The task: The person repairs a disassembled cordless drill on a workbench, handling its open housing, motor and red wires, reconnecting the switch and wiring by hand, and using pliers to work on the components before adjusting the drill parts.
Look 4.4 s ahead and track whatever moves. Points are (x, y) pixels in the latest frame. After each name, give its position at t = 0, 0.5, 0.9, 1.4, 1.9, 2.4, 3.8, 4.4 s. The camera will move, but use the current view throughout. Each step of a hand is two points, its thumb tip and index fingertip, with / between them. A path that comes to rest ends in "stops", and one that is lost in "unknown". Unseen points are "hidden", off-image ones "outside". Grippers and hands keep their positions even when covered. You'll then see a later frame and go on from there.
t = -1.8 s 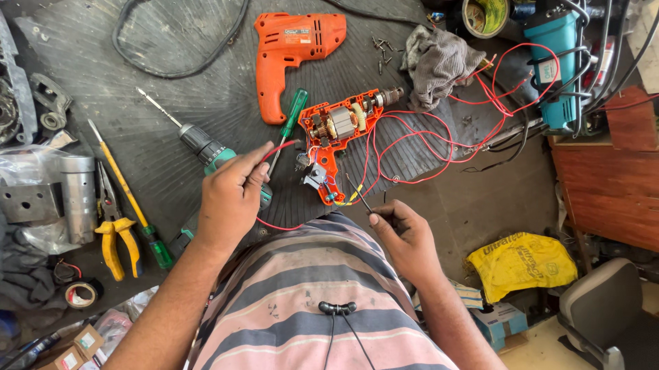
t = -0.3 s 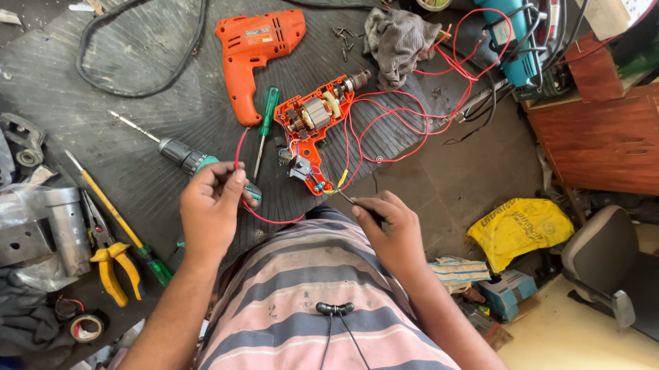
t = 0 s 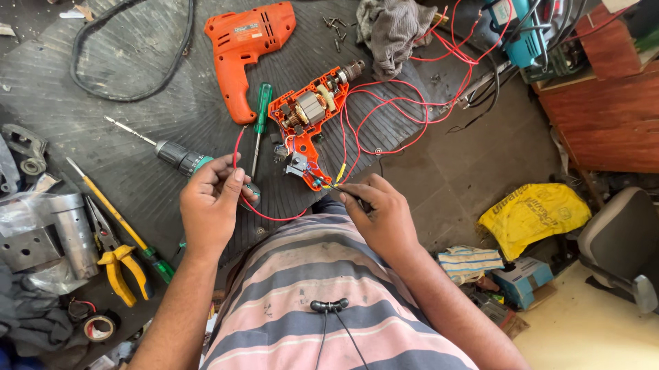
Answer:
red test lead with probe: (235, 160) (238, 163) (247, 161) (246, 156) (244, 146) (225, 138) (233, 147) (247, 153)
black test lead with probe: (355, 197) (354, 188) (348, 183) (348, 176) (345, 164) (326, 163) (330, 171) (334, 170)
left hand: (239, 171)/(240, 159) (243, 170)/(237, 154) (243, 170)/(244, 159) (245, 165)/(246, 152) (242, 155)/(242, 146) (222, 151)/(219, 141) (231, 160)/(228, 147) (243, 164)/(241, 152)
right hand: (344, 198)/(343, 186) (340, 187)/(339, 178) (338, 183)/(335, 173) (338, 176)/(335, 166) (335, 164)/(334, 154) (320, 168)/(320, 157) (323, 173)/(323, 163) (328, 169)/(326, 160)

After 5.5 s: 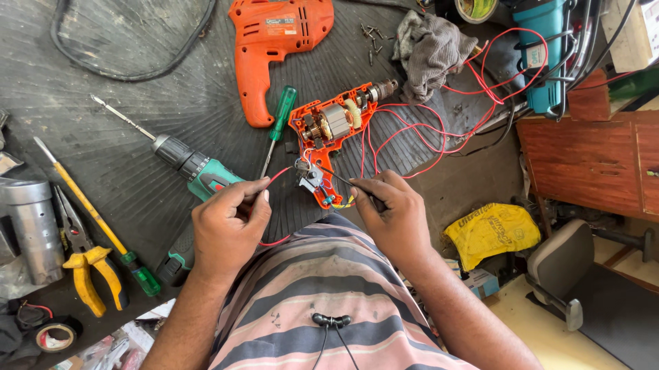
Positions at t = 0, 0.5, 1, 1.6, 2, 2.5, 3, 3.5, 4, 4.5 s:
red test lead with probe: (270, 181) (269, 179) (260, 177) (257, 177) (258, 176) (259, 176) (260, 174) (271, 196) (359, 262) (373, 238)
black test lead with probe: (364, 192) (360, 191) (348, 186) (345, 185) (348, 186) (347, 184) (346, 184) (370, 190) (365, 252) (380, 248)
left hand: (264, 193)/(263, 179) (264, 191)/(263, 177) (255, 191)/(252, 179) (251, 192)/(249, 179) (254, 191)/(251, 179) (255, 192)/(252, 179) (255, 191)/(254, 177) (271, 207)/(271, 198) (363, 273)/(358, 264) (375, 259)/(371, 253)
right hand: (355, 192)/(354, 182) (351, 192)/(351, 181) (343, 188)/(341, 177) (340, 189)/(340, 176) (342, 188)/(341, 177) (341, 186)/(340, 174) (341, 185)/(340, 174) (374, 207)/(361, 196) (364, 273)/(360, 269) (375, 292)/(375, 265)

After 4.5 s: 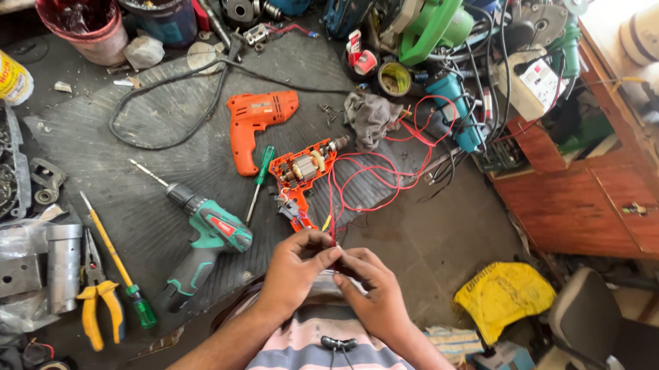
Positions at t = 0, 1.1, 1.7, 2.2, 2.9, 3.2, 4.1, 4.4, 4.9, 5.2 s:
red test lead with probe: (333, 234) (311, 247) (341, 224) (376, 188) (128, 347) (18, 279) (75, 211) stops
black test lead with probe: (339, 242) (350, 231) (376, 212) (404, 187) outside (12, 344) (99, 258) stops
left hand: (336, 252)/(333, 249) (410, 220)/(404, 212) (431, 208)/(426, 207) (437, 199)/(436, 194) outside outside (226, 193)/(223, 179) (291, 153)/(283, 153) (285, 152)/(277, 157) (284, 148)/(273, 150)
right hand: (338, 279)/(336, 256) (572, 80)/(574, 72) (569, 40)/(596, 38) (513, 216)/(495, 209) outside/(265, 358) outside (372, 176)/(368, 161) (331, 148)/(326, 133) (320, 145)/(309, 125) (311, 145)/(298, 124)

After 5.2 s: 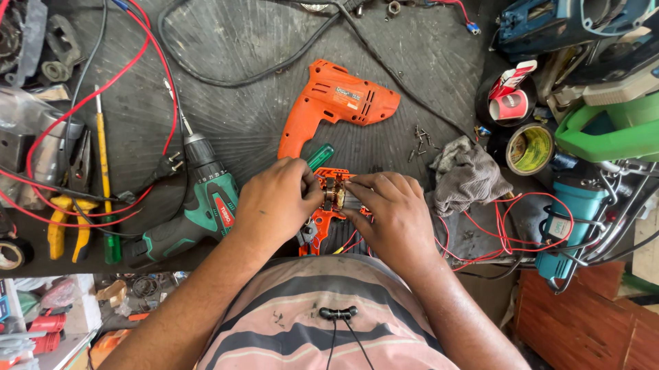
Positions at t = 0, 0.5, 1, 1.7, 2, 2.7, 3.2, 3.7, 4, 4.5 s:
yellow-handled pliers: (72, 205) (72, 205) (72, 205) (72, 205) (72, 205) (19, 257) (239, 173) (375, 192) (368, 193) (363, 202)
open orange drill body with motor: (348, 195) (349, 196) (350, 197) (347, 204) (353, 211) (353, 211) (353, 211) (348, 229) (347, 234) (343, 231)
left hand: (317, 190)/(304, 185) (311, 180)/(307, 164) (301, 205)/(308, 184) (281, 230)/(286, 219) (129, 234)/(110, 226) (20, 293)/outside (242, 277)/(218, 240) (391, 245)/(381, 210) (382, 245)/(380, 203) (376, 272)/(395, 217)
right hand: (347, 217)/(348, 184) (347, 210)/(347, 178) (365, 225)/(362, 187) (358, 233)/(354, 190) (367, 246)/(375, 210) (402, 244)/(416, 218) (368, 228)/(365, 200) (350, 195)/(343, 182) (342, 197)/(337, 185) (342, 205)/(340, 191)

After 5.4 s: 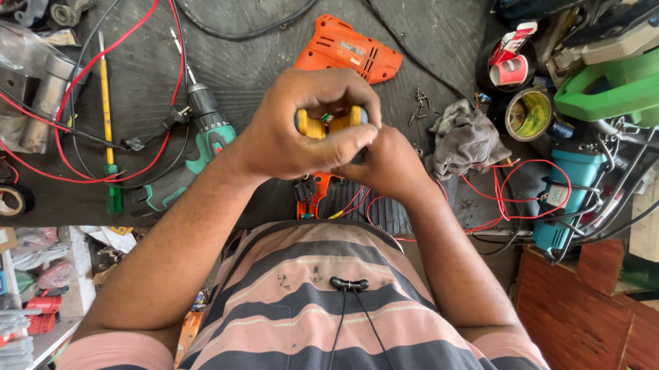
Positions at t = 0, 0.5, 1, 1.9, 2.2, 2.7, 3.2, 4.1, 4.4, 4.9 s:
yellow-handled pliers: (332, 122) (260, 107) (197, 118) (341, 184) (344, 199) (303, 189) (237, 146) (117, 116) stops
open orange drill body with motor: (321, 183) (338, 158) (333, 146) (344, 137) (348, 143) (347, 139) (331, 159) (315, 160) stops
small brush holder with blue wire: hidden (303, 126) (282, 130) stops
left hand: (365, 136)/(365, 125) (240, 79)/(245, 48) (92, 94)/(111, 94) (335, 207)/(343, 194) (350, 255)/(342, 206) (357, 225)/(311, 203) (168, 156)/(195, 133) (245, 173)/(238, 148) (228, 161)/(215, 152) (250, 194)/(250, 175)
right hand: (337, 163)/(346, 140) (317, 142)/(315, 124) (328, 114)/(318, 89) (338, 176)/(347, 153) (339, 177)/(343, 148) (336, 181)/(340, 154) (325, 173)/(327, 158) (251, 163)/(245, 140) (295, 178)/(301, 150) (311, 209)/(321, 195)

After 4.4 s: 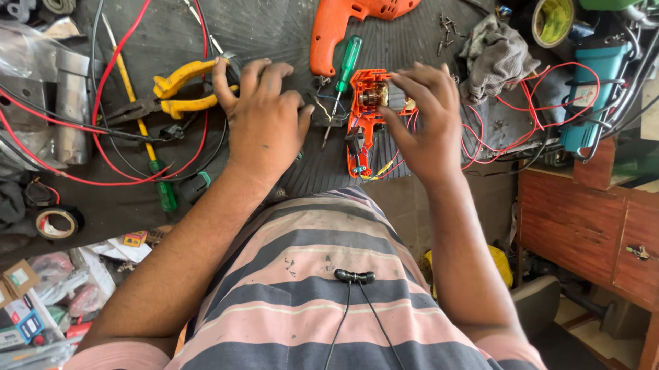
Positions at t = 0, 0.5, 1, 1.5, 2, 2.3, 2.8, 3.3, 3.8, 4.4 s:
open orange drill body with motor: (386, 98) (386, 98) (393, 93) (395, 82) (392, 76) (394, 75) (397, 77) (398, 81) stops
left hand: (309, 112)/(296, 106) (337, 141)/(337, 120) (338, 116)/(347, 104) (341, 105)/(344, 90) (330, 84)/(333, 70) (341, 92)/(352, 66) (368, 86)/(367, 84) (373, 104)/(365, 97) (360, 103)/(356, 98) (353, 93)/(347, 86)
right hand: (383, 114)/(393, 80) (399, 142)/(411, 124) (358, 119)/(362, 104) (371, 113)/(374, 102) (379, 106)/(379, 93) (386, 106)/(388, 92) (395, 101)/(407, 53) (410, 88)/(409, 53) (411, 93)/(411, 58) (412, 104)/(419, 59)

